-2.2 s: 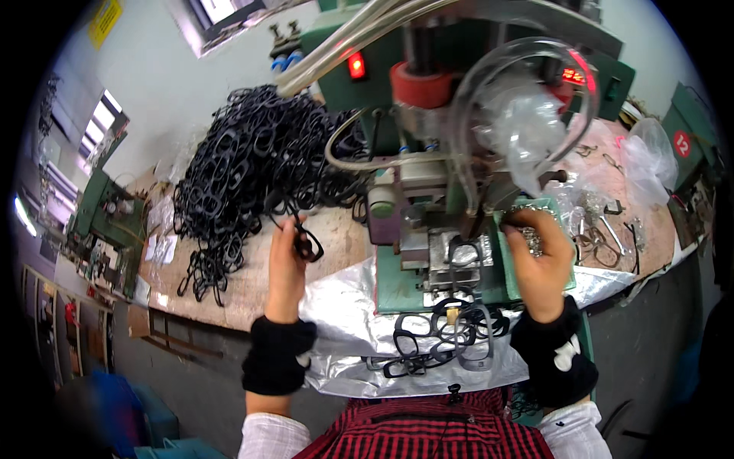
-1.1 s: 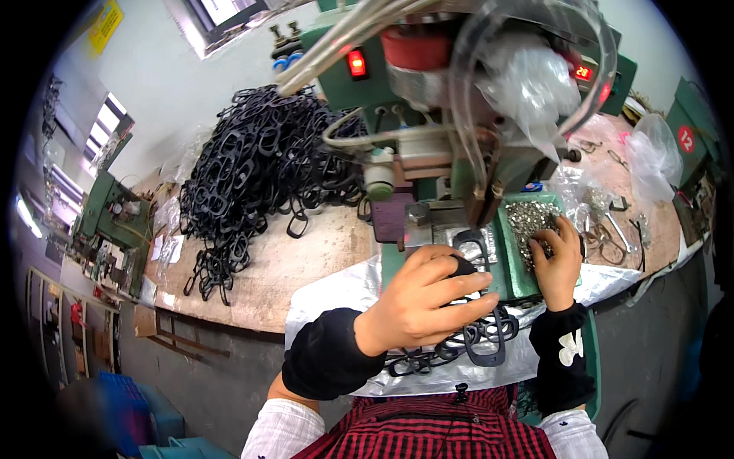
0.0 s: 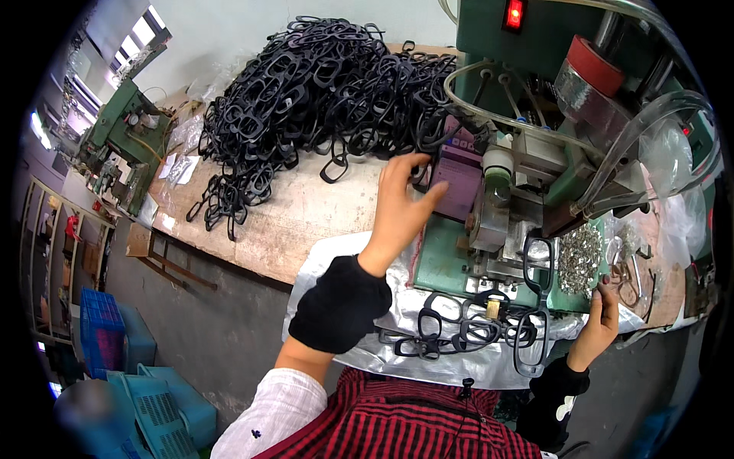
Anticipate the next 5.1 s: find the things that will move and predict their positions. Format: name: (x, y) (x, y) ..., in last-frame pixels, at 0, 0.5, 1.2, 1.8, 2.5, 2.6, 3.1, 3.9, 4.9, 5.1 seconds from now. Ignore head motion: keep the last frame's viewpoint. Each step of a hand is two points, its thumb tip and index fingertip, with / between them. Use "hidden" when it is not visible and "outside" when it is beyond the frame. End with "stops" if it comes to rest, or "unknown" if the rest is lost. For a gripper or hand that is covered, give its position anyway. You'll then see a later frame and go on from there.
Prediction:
black eyeglass frame: hidden hidden (330, 172) (528, 145) (492, 298) (492, 296) (526, 298) (559, 297) hidden hidden
black eyeglass frame: hidden hidden (374, 196) (374, 196) (374, 196) (374, 196) (374, 196) hidden (498, 170) (524, 308)
left hand: (441, 189)/(426, 161) (380, 148)/(365, 131) (357, 182)/(355, 170) (538, 141)/(537, 114) (539, 288)/(537, 307) (540, 286)/(538, 306) (547, 288)/(543, 312) (351, 150)/(347, 125) (518, 201)/(529, 184) (506, 304)/(541, 297)
right hand: (597, 295)/(600, 285) (587, 291)/(591, 281) (559, 236)/(583, 201) (553, 237)/(578, 200) (577, 275)/(584, 274) (579, 271)/(585, 270) (578, 257)/(583, 247) (600, 306)/(604, 300) (551, 254)/(571, 209) (563, 262)/(573, 231)

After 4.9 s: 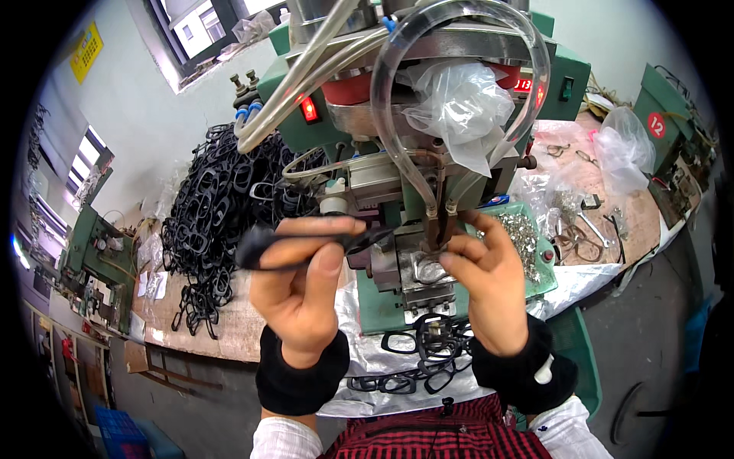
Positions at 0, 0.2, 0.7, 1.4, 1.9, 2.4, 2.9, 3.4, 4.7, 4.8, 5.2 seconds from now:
black eyeglass frame: (315, 243) (424, 324) (452, 313) (453, 311) (453, 311) hidden hidden hidden hidden hidden hidden
black eyeglass frame: hidden hidden hidden hidden (297, 250) (306, 237) (446, 313) (450, 310) (450, 310) (450, 310) hidden
black eyeglass frame: hidden hidden hidden hidden hidden hidden hidden hidden (293, 264) (289, 274) (426, 326)
left hand: (350, 254)/(347, 241) (414, 325)/(434, 310) (439, 331)/(457, 317) (325, 246)/(325, 238) (299, 235)/(296, 238) (317, 256)/(313, 238) (438, 329)/(458, 315) (363, 280)/(343, 255) (279, 264)/(277, 255) (288, 277)/(289, 254) (413, 326)/(429, 310)
right hand: (446, 269)/(460, 220) (478, 266)/(477, 235) (514, 253)/(517, 246) (519, 250)/(520, 243) (489, 251)/(495, 225) (444, 256)/(462, 214) (511, 259)/(515, 247) (548, 253)/(544, 242) (451, 252)/(477, 210) (447, 252)/(475, 204) (476, 268)/(473, 231)

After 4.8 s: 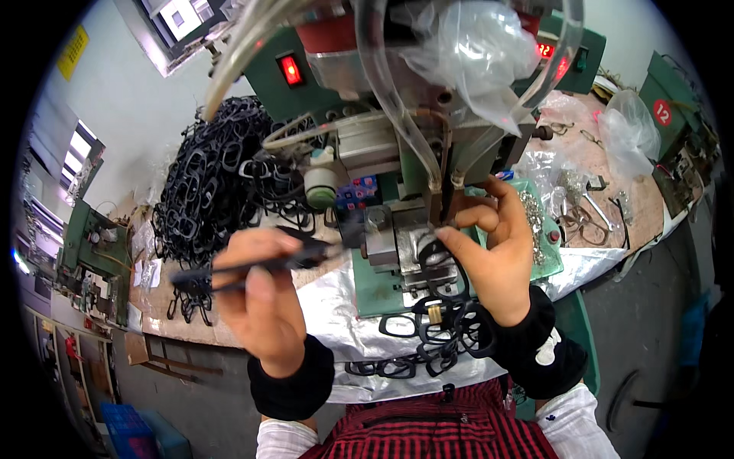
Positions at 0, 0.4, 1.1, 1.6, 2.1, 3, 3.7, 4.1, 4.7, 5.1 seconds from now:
black eyeglass frame: (270, 262) (423, 315) (446, 299) (446, 299) (446, 299) hidden hidden hidden hidden hidden
black eyeglass frame: hidden hidden hidden hidden (306, 195) (444, 302) stops
black eyeglass frame: hidden hidden hidden hidden hidden (276, 222) (276, 222) (276, 222) (299, 221) (275, 233)
left hand: (269, 265)/(269, 240) (410, 315)/(426, 298) (356, 244)/(322, 222) (341, 183)/(312, 171) (310, 200)/(297, 193) (441, 313)/(455, 299) (444, 322)/(454, 302) (278, 226)/(263, 225) (301, 215)/(268, 215) (281, 243)/(270, 244)
right hand: (445, 232)/(475, 179) (477, 249)/(474, 208) (515, 220)/(519, 210) (527, 229)/(528, 219) (471, 229)/(482, 197) (516, 239)/(519, 224) (535, 215)/(534, 207) (526, 221)/(527, 211) (517, 234)/(519, 222) (456, 225)/(481, 181)

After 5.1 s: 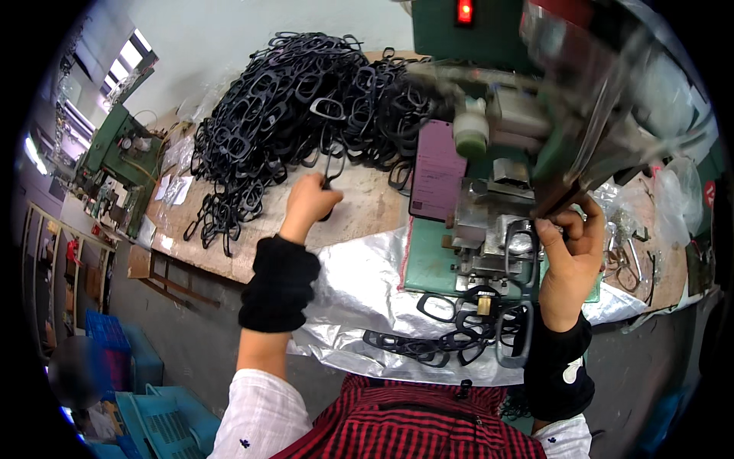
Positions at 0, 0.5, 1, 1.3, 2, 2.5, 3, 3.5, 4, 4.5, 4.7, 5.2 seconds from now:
black eyeglass frame: (330, 178) (346, 151) (504, 303) (521, 295) (522, 296) (522, 296) (522, 296) hidden hidden hidden hidden hidden
black eyeglass frame: hidden hidden hidden hidden hidden hidden (338, 180) (315, 158) (508, 295) (515, 296) stops
left hand: (336, 189)/(322, 187) (442, 201)/(446, 137) (492, 299)/(524, 290) (507, 310)/(536, 300) (410, 283)/(405, 259) (382, 121)/(349, 112) (345, 209)/(340, 204) (297, 152)/(309, 149) (501, 309)/(533, 301) (376, 305)/(380, 287) (310, 239)/(308, 211) (338, 200)/(342, 192)
right hand: (544, 226)/(575, 192) (543, 225)/(569, 187) (555, 279)/(579, 225) (575, 275)/(584, 269) (588, 258)/(589, 252) (585, 266)/(588, 259) (550, 231)/(567, 205) (539, 233)/(563, 192) (568, 253)/(574, 245) (570, 253)/(575, 245) (578, 246)/(580, 235) (591, 289)/(595, 283)

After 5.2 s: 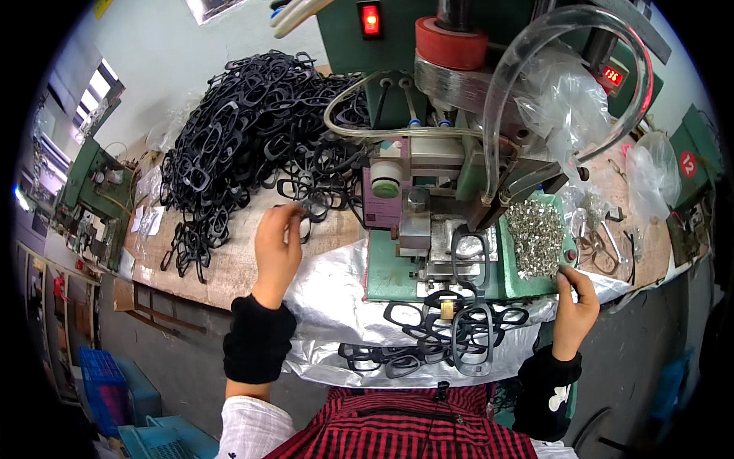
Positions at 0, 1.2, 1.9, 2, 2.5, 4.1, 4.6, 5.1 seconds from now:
black eyeglass frame: (305, 216) (313, 284) (375, 258) (430, 306) (450, 293) (469, 292) hidden hidden
black eyeglass frame: hidden hidden hidden hidden hidden (265, 170) (304, 241) (435, 284)
left hand: (294, 219)/(297, 210) (344, 285)/(353, 237) (404, 279)/(428, 256) (434, 311)/(468, 298) (453, 311)/(483, 301) (274, 174)/(271, 174) (300, 244)/(306, 207) (422, 287)/(446, 272)
right hand: (561, 278)/(564, 271) (485, 232)/(499, 201) (517, 255)/(502, 190) (518, 245)/(516, 194) (511, 214)/(514, 206) (543, 237)/(543, 227) (477, 229)/(508, 183) (487, 264)/(515, 203)

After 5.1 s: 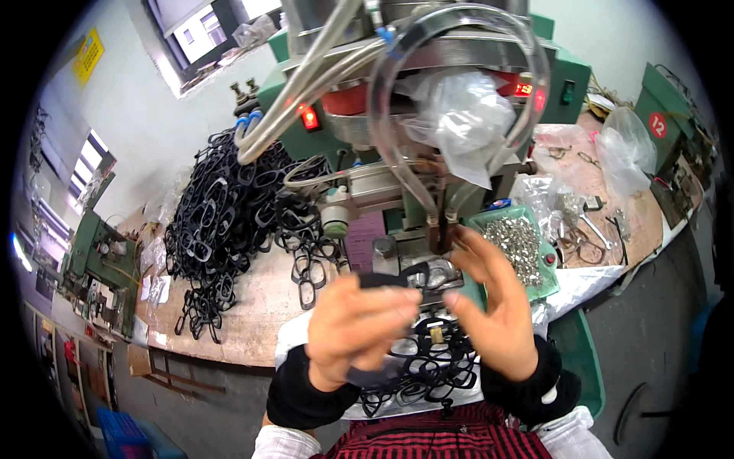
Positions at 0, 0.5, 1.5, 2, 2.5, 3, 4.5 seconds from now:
black eyeglass frame: (399, 316) (442, 323) (443, 322) (443, 322) hidden hidden hidden
black eyeglass frame: hidden hidden (311, 275) (254, 259) (390, 317) (443, 321) (442, 320)
left hand: (395, 320)/(407, 305) (434, 338)/(457, 319) (312, 262)/(316, 251) (244, 254)/(248, 250) (393, 316)/(404, 309) (437, 333)/(458, 322) (301, 268)/(303, 262)
right hand: (453, 291)/(468, 233) (496, 261)/(502, 251) (528, 260)/(531, 252) (452, 257)/(467, 224) (466, 276)/(468, 234) (494, 260)/(496, 251) (454, 256)/(473, 219)

